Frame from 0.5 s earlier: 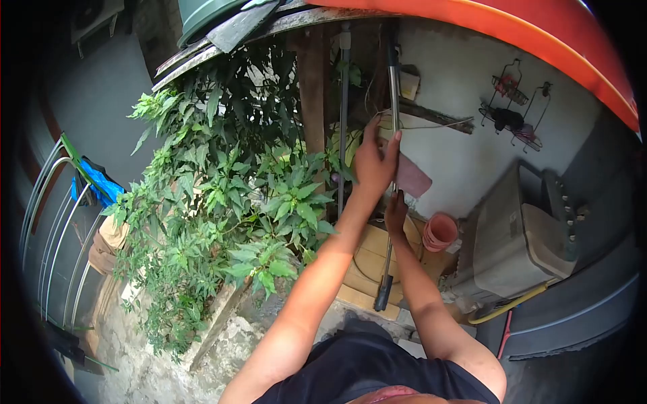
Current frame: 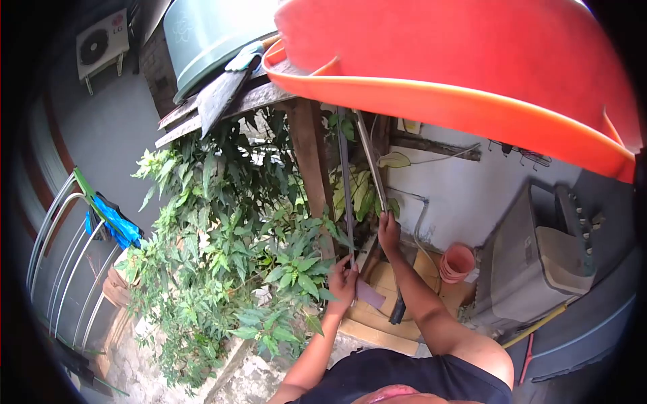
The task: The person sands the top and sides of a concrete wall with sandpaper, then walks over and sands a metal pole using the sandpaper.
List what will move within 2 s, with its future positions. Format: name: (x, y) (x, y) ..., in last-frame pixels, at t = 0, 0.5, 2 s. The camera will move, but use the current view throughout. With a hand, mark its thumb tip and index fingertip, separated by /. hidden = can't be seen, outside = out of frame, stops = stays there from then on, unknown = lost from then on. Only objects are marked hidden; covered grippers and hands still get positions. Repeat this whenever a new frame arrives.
purple sandpaper sheet: (369, 295) (373, 293) (380, 379)
shiny metal pole with black ends: (382, 200) (384, 197) (362, 226)
left hand: (356, 267)/(351, 258) (360, 268)/(355, 260) (370, 366)/(377, 371)
right hand: (382, 215)/(385, 216) (384, 216)/(387, 214) outside

